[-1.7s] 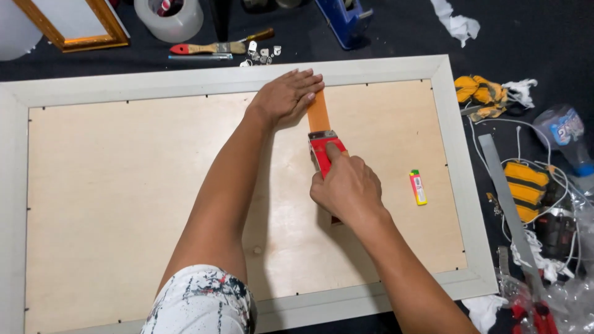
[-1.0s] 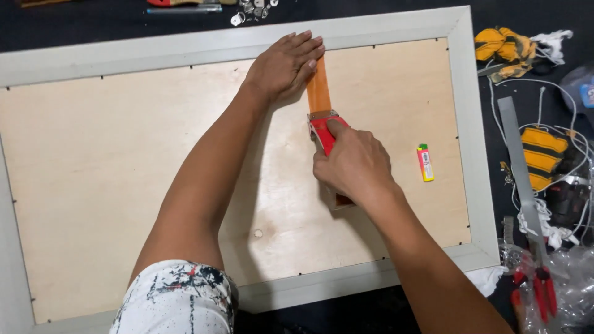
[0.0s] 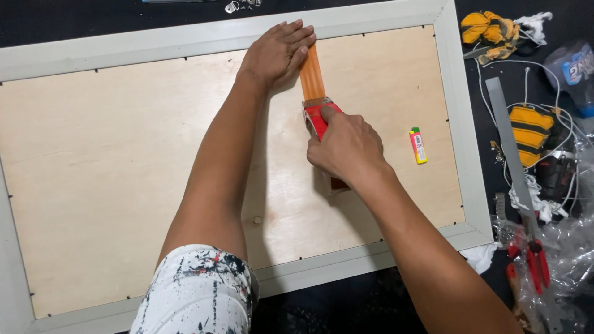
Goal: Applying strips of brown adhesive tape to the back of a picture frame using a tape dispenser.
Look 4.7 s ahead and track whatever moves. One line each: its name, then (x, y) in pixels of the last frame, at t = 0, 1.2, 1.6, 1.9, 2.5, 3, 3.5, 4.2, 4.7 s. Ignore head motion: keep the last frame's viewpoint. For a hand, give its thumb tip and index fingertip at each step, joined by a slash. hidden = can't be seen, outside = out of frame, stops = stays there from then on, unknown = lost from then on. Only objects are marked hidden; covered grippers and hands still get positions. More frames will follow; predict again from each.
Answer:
red tape dispenser with brown tape roll: (324, 126) (325, 128) (325, 129) (326, 128) (352, 268) (355, 296) (353, 296) (352, 295) (349, 291)
left hand: (304, 48)/(315, 37) (305, 50)/(314, 35) (305, 48)/(314, 36) (305, 46)/(314, 34) (302, 46)/(310, 38) (303, 46)/(289, 58) (304, 46)/(294, 57) (306, 46)/(313, 39) (324, 189)/(336, 152)
right hand: (325, 143)/(328, 140) (327, 142)/(323, 133) (323, 144)/(324, 137) (324, 144)/(316, 128) (339, 304)/(349, 255) (344, 333)/(357, 281) (342, 332)/(355, 284) (341, 332)/(354, 283) (338, 324)/(350, 279)

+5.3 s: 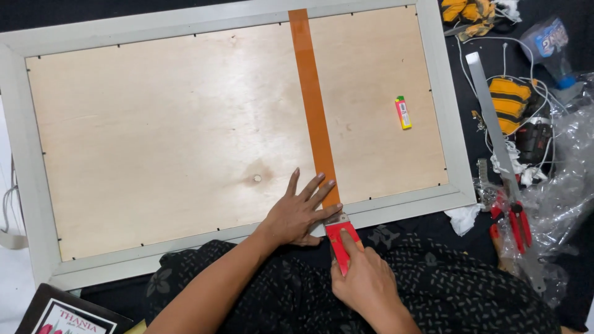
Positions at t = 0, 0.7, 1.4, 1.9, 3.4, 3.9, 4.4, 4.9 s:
red tape dispenser with brown tape roll: (343, 241) (343, 242) (357, 243) (412, 222) (428, 129) (519, 111) (574, 121) (503, 125)
left hand: (319, 245)/(343, 205) (321, 245)/(347, 217) (319, 243)/(327, 217) (330, 213)/(335, 179) (344, 38)/(305, 10) (359, 163)/(325, 129) (413, 118)/(390, 90) (477, 16)/(449, 69)
right hand: (334, 262)/(344, 230) (336, 261)/(344, 231) (315, 210)/(337, 208) (410, 194)/(385, 186) (461, 121)/(447, 116) (565, 117)/(549, 89) outside (516, 141)/(545, 95)

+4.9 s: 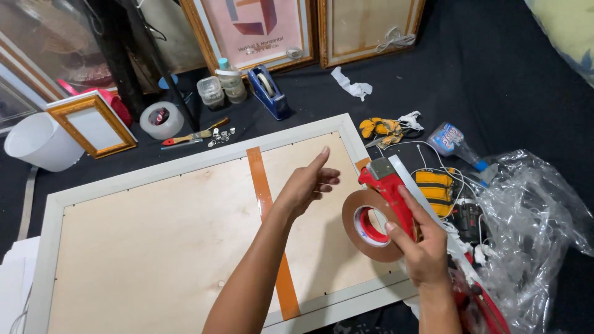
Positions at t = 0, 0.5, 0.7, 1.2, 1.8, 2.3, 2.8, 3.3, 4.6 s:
red tape dispenser with brown tape roll: (379, 213) (376, 218) (375, 221) (369, 205) (370, 182) (366, 173) stops
left hand: (328, 148)/(340, 177) (349, 175)/(353, 181) (346, 173)/(351, 180) (342, 138)/(335, 141) (343, 122)/(338, 127) stops
right hand: (389, 225)/(402, 187) (379, 234)/(386, 200) (374, 237)/(383, 201) (367, 229)/(372, 197) (369, 202)/(372, 178) (363, 189)/(369, 168) stops

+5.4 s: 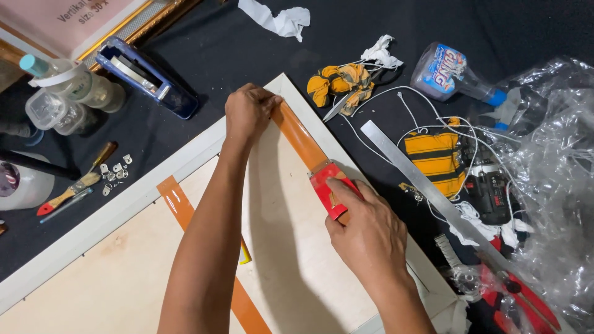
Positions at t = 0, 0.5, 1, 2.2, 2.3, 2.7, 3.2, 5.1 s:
red tape dispenser with brown tape roll: (335, 190) (334, 190) (334, 189) (332, 193) (332, 197) (344, 204) (408, 290) hidden
left hand: (276, 96)/(277, 97) (278, 96)/(272, 99) (285, 90)/(254, 94) (303, 168)/(300, 102) (303, 169)/(299, 100) (303, 172)/(299, 103) (302, 172)/(299, 102) (306, 166)/(298, 97)
right hand: (335, 219)/(331, 181) (334, 219)/(332, 180) (334, 219)/(333, 181) (338, 212)/(320, 182) (340, 214)/(321, 184) (350, 228)/(351, 211) outside/(402, 274) unknown

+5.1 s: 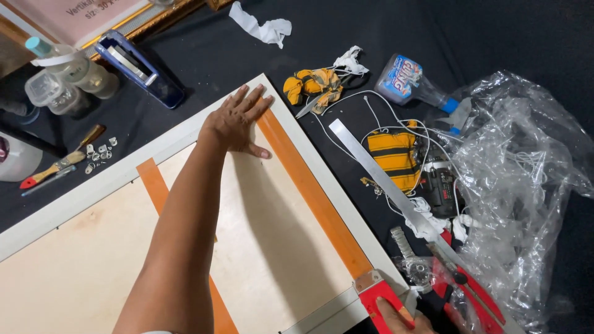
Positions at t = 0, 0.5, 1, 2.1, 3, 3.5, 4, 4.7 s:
red tape dispenser with brown tape roll: hidden hidden (377, 301) (382, 315) (385, 323) (385, 325) outside (404, 328)
left hand: (274, 160)/(272, 98) (275, 159)/(272, 98) (293, 209)/(295, 143) (366, 322)/(374, 278) (366, 322)/(381, 285) (363, 324)/(374, 287) (362, 323)/(368, 279) (363, 322)/(364, 285)

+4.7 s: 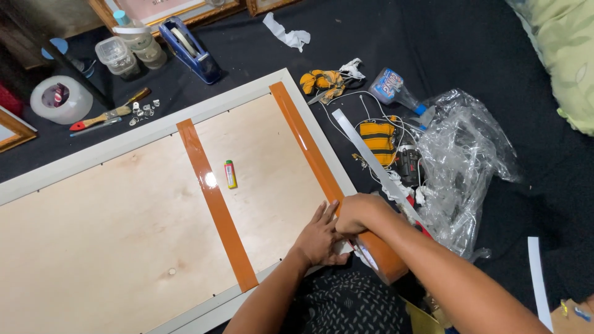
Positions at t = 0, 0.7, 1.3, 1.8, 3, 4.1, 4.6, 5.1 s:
red tape dispenser with brown tape roll: (379, 254) (317, 156) (282, 160) (346, 149) (246, 231) outside outside outside
left hand: (347, 258)/(349, 233) (349, 230)/(339, 202) (333, 175)/(319, 151) (302, 96)/(281, 83) (216, 292)/(205, 279) outside/(5, 247) (183, 322)/(182, 309) (206, 288)/(208, 283)
right hand: (344, 237)/(352, 228) (331, 143)/(338, 115) (297, 156)/(306, 134) (365, 155)/(382, 135) (251, 230)/(247, 193) outside/(62, 315) outside outside/(163, 319)

